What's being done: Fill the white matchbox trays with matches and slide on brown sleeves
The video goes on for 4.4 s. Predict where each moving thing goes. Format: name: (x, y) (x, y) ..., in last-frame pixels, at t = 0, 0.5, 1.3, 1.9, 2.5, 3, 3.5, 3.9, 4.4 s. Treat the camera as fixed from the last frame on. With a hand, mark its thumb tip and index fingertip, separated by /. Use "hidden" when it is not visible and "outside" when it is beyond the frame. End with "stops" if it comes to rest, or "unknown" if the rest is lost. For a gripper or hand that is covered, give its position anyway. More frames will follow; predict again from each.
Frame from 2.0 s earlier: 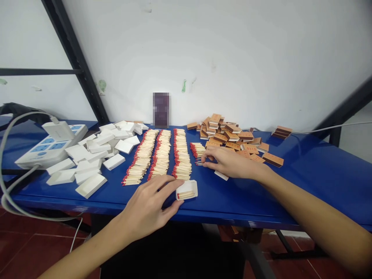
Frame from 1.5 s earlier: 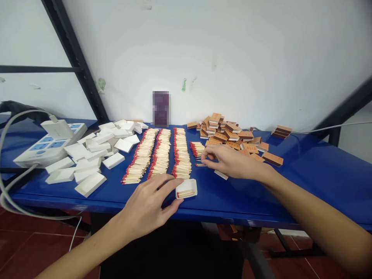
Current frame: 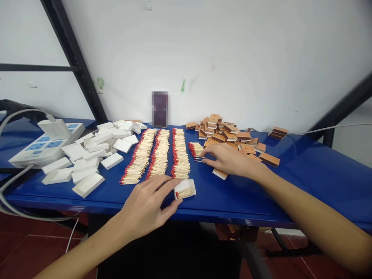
red-tipped match: (199, 160) (192, 170) hidden hidden hidden hidden hidden hidden hidden
red-tipped match: hidden hidden hidden hidden (198, 158) (185, 184) (183, 188) hidden hidden
right hand: (203, 160)/(202, 160) (197, 170)/(199, 172) (205, 155)/(204, 157) (203, 157)/(204, 159) (202, 161)/(203, 162) (195, 188)/(195, 188) (191, 188)/(190, 188) (187, 186)/(186, 187) (206, 155)/(207, 157)

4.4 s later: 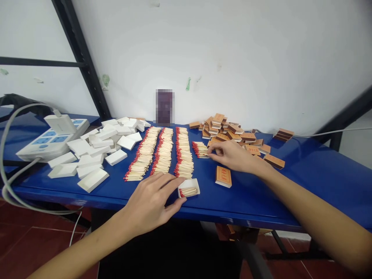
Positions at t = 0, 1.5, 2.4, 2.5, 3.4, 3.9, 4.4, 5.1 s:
red-tipped match: (203, 157) (186, 187) hidden hidden hidden hidden hidden hidden
left hand: (183, 196)/(186, 180) (183, 196)/(187, 181) (183, 196)/(187, 179) (183, 197)/(187, 179) (182, 196)/(184, 189) (182, 196)/(185, 186) stops
right hand: (210, 154)/(211, 157) (192, 189)/(192, 191) (192, 187)/(191, 188) (195, 175)/(195, 177) (206, 157)/(203, 159) (209, 156)/(205, 157) (207, 156)/(204, 157) (205, 159)/(208, 162)

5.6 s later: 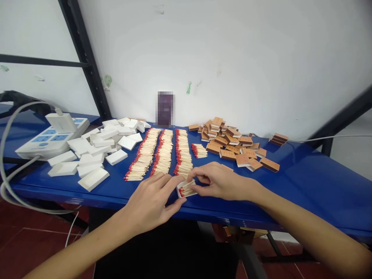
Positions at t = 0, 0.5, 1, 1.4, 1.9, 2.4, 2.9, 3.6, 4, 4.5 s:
red-tipped match: hidden hidden hidden hidden (200, 159) (186, 187) hidden hidden hidden hidden
left hand: (182, 197)/(184, 182) (183, 199)/(185, 188) (183, 199)/(191, 188) (183, 198)/(190, 188) (183, 198)/(188, 189) (184, 199)/(183, 184) (183, 198)/(183, 190) stops
right hand: (192, 186)/(192, 186) (196, 187)/(193, 190) (198, 176)/(199, 180) (207, 157)/(203, 157) (206, 159)/(208, 162) (194, 191)/(196, 192) (207, 158)/(205, 159) (205, 158)/(202, 161) (205, 161)/(203, 160) (202, 159)/(202, 159)

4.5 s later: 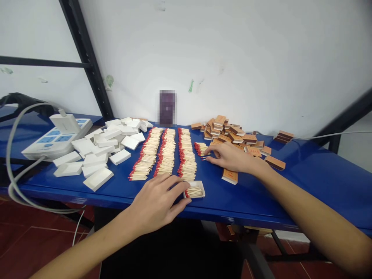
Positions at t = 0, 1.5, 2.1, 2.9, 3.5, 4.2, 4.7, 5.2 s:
red-tipped match: hidden hidden (204, 156) (197, 172) (191, 185) hidden hidden hidden
left hand: (189, 198)/(189, 189) (188, 198)/(189, 185) (189, 198)/(189, 188) (188, 198)/(188, 181) (189, 198)/(188, 186) (188, 200)/(191, 190) (189, 200)/(190, 192) (189, 201)/(189, 192)
right hand: (206, 158)/(206, 158) (207, 151)/(211, 155) (208, 154)/(208, 158) (203, 172)/(206, 174) (195, 188)/(193, 188) (203, 164)/(202, 166) (210, 156)/(210, 158) (209, 159)/(211, 161)

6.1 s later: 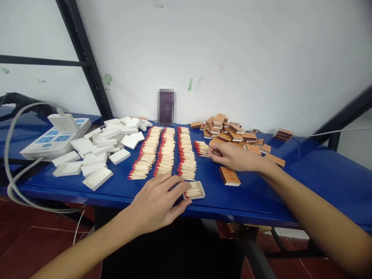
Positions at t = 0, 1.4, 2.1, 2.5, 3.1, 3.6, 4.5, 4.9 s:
red-tipped match: (204, 156) (188, 187) hidden hidden hidden hidden hidden hidden
red-tipped match: hidden (203, 158) (203, 158) (203, 162) (191, 181) hidden hidden hidden
left hand: (188, 200)/(189, 191) (189, 198)/(186, 186) (187, 198)/(191, 191) (186, 196)/(192, 188) (189, 196)/(188, 192) (186, 194)/(191, 188) (186, 194)/(189, 172) (185, 193)/(189, 177)
right hand: (211, 157)/(217, 160) (200, 193)/(202, 193) (210, 159)/(209, 160) (210, 163)/(213, 165) (200, 185)/(203, 184) (210, 153)/(209, 153) (202, 167)/(205, 169) (197, 174)/(198, 176)

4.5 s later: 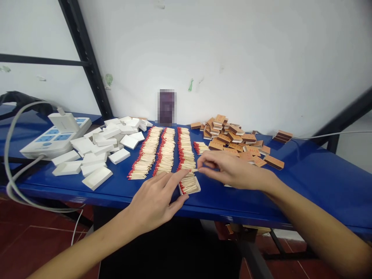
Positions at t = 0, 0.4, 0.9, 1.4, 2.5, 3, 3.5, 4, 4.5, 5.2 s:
red-tipped match: hidden hidden hidden hidden (201, 157) (195, 172) hidden hidden hidden hidden
left hand: (185, 194)/(188, 172) (184, 194)/(188, 178) (186, 196)/(189, 186) (186, 197)/(189, 187) (186, 196)/(191, 182) (186, 196)/(188, 178) (186, 196)/(188, 185) stops
right hand: (201, 167)/(204, 170) (196, 174)/(197, 176) (208, 154)/(207, 154) (206, 153)/(205, 154) (206, 156)/(208, 158) (201, 173)/(205, 175) (211, 152)/(211, 154) (206, 152)/(204, 154) (206, 153)/(203, 155) (206, 156)/(208, 159)

